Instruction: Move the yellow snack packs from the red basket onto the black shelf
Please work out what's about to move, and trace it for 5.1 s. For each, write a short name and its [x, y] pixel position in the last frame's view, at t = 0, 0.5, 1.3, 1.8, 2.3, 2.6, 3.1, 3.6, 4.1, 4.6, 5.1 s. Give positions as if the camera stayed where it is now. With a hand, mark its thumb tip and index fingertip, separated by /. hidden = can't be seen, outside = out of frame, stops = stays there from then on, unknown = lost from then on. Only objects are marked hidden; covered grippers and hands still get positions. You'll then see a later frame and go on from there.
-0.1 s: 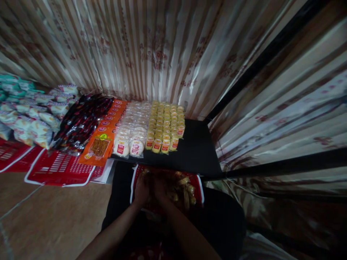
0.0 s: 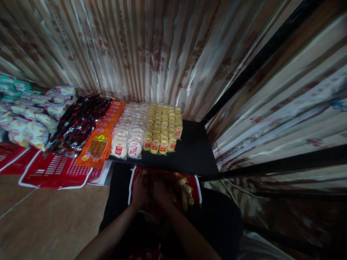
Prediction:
yellow snack pack with red label: hidden [162, 178] [186, 157] [182, 138] [179, 138] stops
yellow snack pack with red label: hidden hidden hidden hidden hidden hidden hidden hidden hidden [157, 187] [175, 184]
left hand: [143, 184]/[145, 174] [158, 183]/[159, 176] [182, 168]/[182, 158] [188, 152]/[183, 143] [185, 149]/[181, 141] unknown
right hand: [151, 183]/[147, 179] [166, 181]/[164, 172] [189, 161]/[189, 155] [184, 141]/[184, 137] [183, 142]/[184, 138] [183, 145]/[180, 140] [183, 156]/[181, 149] [151, 198]/[146, 191] [151, 204]/[145, 194] [167, 185]/[163, 188] [180, 176]/[174, 183]

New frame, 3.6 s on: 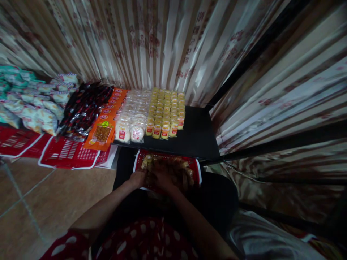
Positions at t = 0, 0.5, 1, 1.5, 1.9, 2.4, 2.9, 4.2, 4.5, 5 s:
yellow snack pack with red label: hidden hidden [159, 167] [174, 163] [180, 157] [189, 135] [184, 127] stops
left hand: [147, 179]/[148, 175] [152, 184]/[153, 179] [158, 161]/[157, 168] [170, 161]/[168, 164] [176, 152]/[174, 155] [186, 143]/[187, 138] [183, 141]/[184, 135] [181, 140]/[182, 132] [180, 141]/[182, 134] [167, 162]/[172, 161]
right hand: [154, 178]/[149, 172] [154, 184]/[148, 175] [169, 166]/[165, 169] [181, 158]/[175, 165] [182, 158]/[180, 152] [190, 137]/[190, 135] [185, 128]/[185, 127] [184, 128]/[185, 123] [184, 129]/[186, 124] [172, 154]/[170, 151]

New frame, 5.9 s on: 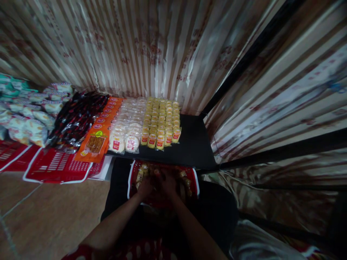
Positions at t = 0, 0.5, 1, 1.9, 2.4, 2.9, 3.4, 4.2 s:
yellow snack pack with red label: [157, 173] [162, 173] [178, 158] [177, 139] stops
left hand: [151, 182]/[155, 182] [158, 181]/[160, 172] [171, 165]/[172, 156] [172, 159]/[178, 147] [172, 158]/[177, 147] [173, 160]/[178, 152] [147, 181]/[149, 176] [151, 177]/[152, 170]
right hand: [159, 174]/[159, 171] [165, 179]/[165, 171] [179, 163]/[181, 155] [179, 143]/[180, 137] [179, 143]/[181, 136] [183, 144]/[186, 137] [156, 180]/[154, 177] [163, 175]/[159, 176]

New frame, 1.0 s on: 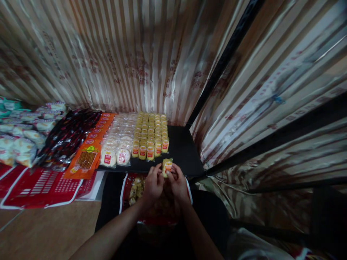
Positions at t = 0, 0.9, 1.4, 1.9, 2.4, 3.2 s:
yellow snack pack with red label: [168, 168] [166, 149] stops
left hand: [160, 174]/[162, 165] [162, 168]/[167, 157] [162, 167]/[166, 156] [163, 169]/[167, 161] [139, 195]/[141, 190] [144, 189]/[144, 182]
right hand: [168, 171]/[170, 164] [168, 152]/[169, 147] [168, 152]/[170, 146] [171, 153]/[174, 147] [149, 192]/[147, 190] [155, 186]/[151, 187]

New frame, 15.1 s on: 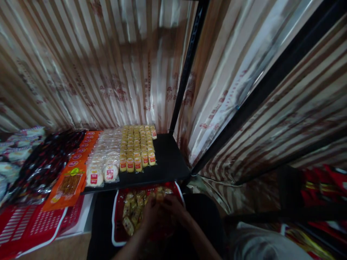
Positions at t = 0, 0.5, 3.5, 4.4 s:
yellow snack pack with red label: [159, 194] [168, 178] [154, 137] [154, 137]
left hand: [163, 200]/[162, 200] [164, 184]/[165, 176] [175, 169]/[175, 162] unknown
right hand: [160, 203]/[159, 203] [169, 187]/[165, 184] [169, 170]/[166, 162] [172, 212]/[165, 202]

